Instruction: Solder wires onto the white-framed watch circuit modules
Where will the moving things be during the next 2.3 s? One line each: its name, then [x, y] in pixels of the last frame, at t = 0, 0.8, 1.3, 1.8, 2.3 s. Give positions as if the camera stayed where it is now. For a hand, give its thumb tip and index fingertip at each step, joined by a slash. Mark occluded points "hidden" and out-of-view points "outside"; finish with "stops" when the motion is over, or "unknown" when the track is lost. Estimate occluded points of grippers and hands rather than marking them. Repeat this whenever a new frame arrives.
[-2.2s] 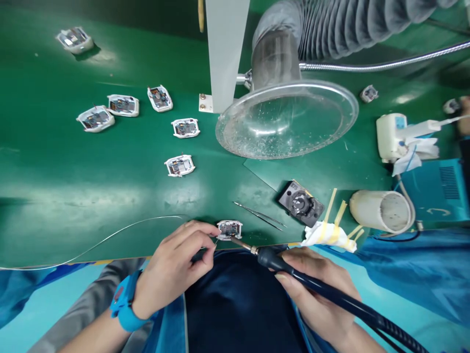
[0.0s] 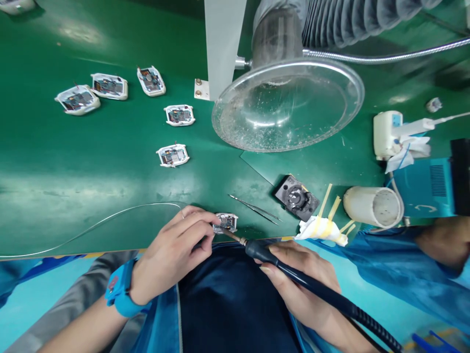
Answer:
soldering iron: [264, 254] [263, 254] [370, 234] [394, 257] [274, 259]
solder wire: [121, 211] [122, 210] [132, 213] [110, 223] [110, 212]
left hand: [210, 232]/[215, 242] [208, 230]/[211, 243] [201, 228]/[207, 231] [199, 229]/[203, 235] [206, 233]/[209, 244]
right hand: [261, 258]/[255, 259] [266, 262]/[259, 260] [383, 247]/[382, 237] [366, 254]/[375, 250] [279, 266]/[279, 262]

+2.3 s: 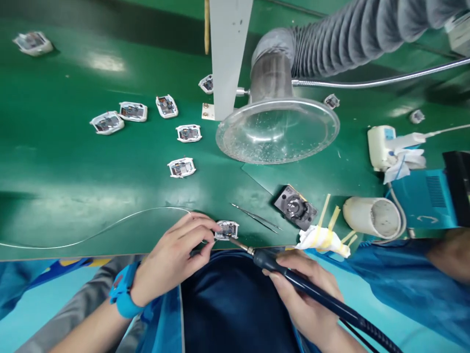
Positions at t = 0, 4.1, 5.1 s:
soldering iron: [272, 264] [298, 240] [273, 243]
white-framed watch module: [33, 43] outside [193, 178]
left hand: [210, 239]/[212, 250] outside [198, 234]/[206, 233]
right hand: [277, 271]/[277, 266] [272, 256]/[269, 260] [249, 256]/[254, 269]

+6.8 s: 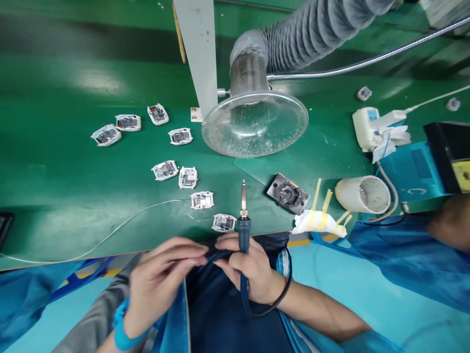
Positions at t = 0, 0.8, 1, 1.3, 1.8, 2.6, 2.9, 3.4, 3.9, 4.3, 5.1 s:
soldering iron: [244, 238] [249, 234] [249, 234] [250, 233] [250, 233] [261, 239] [268, 242] [255, 238] [253, 237] [265, 235] [232, 239]
black tweezers: [211, 253] [169, 233] [172, 231] [172, 234] [175, 236] [179, 242] [179, 242] [180, 244] [180, 245] [180, 245] [174, 234]
left hand: [192, 253]/[200, 256] [202, 229]/[199, 232] [204, 229]/[201, 231] [203, 227]/[201, 231] [204, 228]/[201, 233] [206, 233]/[206, 236] [206, 234]/[207, 235] [207, 234]/[210, 234] [207, 235]/[210, 235] [207, 235]/[209, 234] [202, 229]/[204, 229]
right hand: [220, 264]/[226, 272] [234, 248]/[230, 253] stops

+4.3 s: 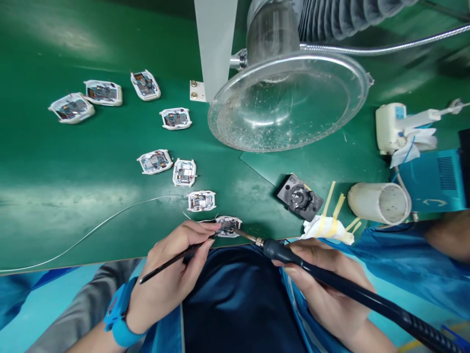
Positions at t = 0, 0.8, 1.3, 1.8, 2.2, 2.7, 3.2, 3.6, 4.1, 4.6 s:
soldering iron: [281, 253] [235, 247] [252, 242] [243, 246] [253, 236] [281, 241] [279, 260] [269, 257] [266, 256] [278, 257]
black tweezers: [174, 260] [166, 247] [169, 256] [178, 249] [174, 254] [177, 259] stops
right hand: [286, 265]/[280, 258] [222, 270]/[222, 268] [233, 264]/[233, 261] [228, 270]/[228, 266] [235, 263]/[235, 260] [277, 307]/[265, 248] [285, 271]/[282, 266] [270, 265]/[266, 267] [268, 268]/[264, 266] [277, 268]/[269, 265]

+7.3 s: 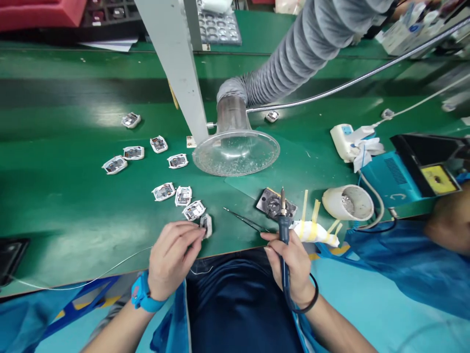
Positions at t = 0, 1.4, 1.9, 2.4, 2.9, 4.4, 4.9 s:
soldering iron: [284, 233] [238, 253] [240, 254] [240, 247] [241, 236] [248, 246] [246, 245]
solder wire: [125, 260] [119, 273] [126, 267] [125, 265] [126, 268] [133, 267] [134, 267]
white-framed watch module: [206, 227] [219, 233] stops
left hand: [199, 235]/[206, 233] [200, 273]/[206, 272] [219, 269]/[229, 265] [205, 242]/[206, 247] [209, 244]/[212, 246] [204, 245]/[208, 248] [203, 246]/[209, 246]
right hand: [269, 246]/[265, 251] [222, 277]/[222, 269] [231, 277]/[222, 272] [226, 266]/[228, 265] [232, 255]/[226, 257] [248, 250]/[249, 251] [245, 249]/[248, 251]

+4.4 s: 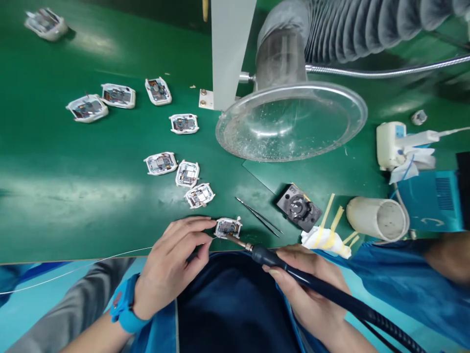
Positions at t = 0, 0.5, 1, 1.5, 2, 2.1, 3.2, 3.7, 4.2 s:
soldering iron: [269, 258] [266, 255] [266, 256] [267, 256] [266, 258] [266, 258] [264, 254] [239, 248] [250, 242]
solder wire: [110, 257] [111, 256] [112, 256] [114, 255] [114, 254] [113, 254] outside stops
black tweezers: [259, 217] [259, 217] [259, 217] [259, 217] [259, 217] [259, 217] [216, 257] [138, 240] [163, 240]
left hand: [206, 240]/[213, 245] [206, 240]/[214, 243] [206, 240]/[214, 243] [206, 240]/[214, 242] [207, 240]/[215, 242] [205, 239]/[212, 242] [220, 269]/[231, 259] [173, 236]/[176, 232] [205, 243]/[208, 243]
right hand: [273, 266]/[269, 263] [268, 263]/[266, 260] [268, 263]/[265, 260] [269, 263]/[263, 262] [266, 264]/[260, 264] [271, 266]/[264, 265] [249, 272]/[249, 288] [229, 265]/[225, 273] [236, 263]/[230, 269]

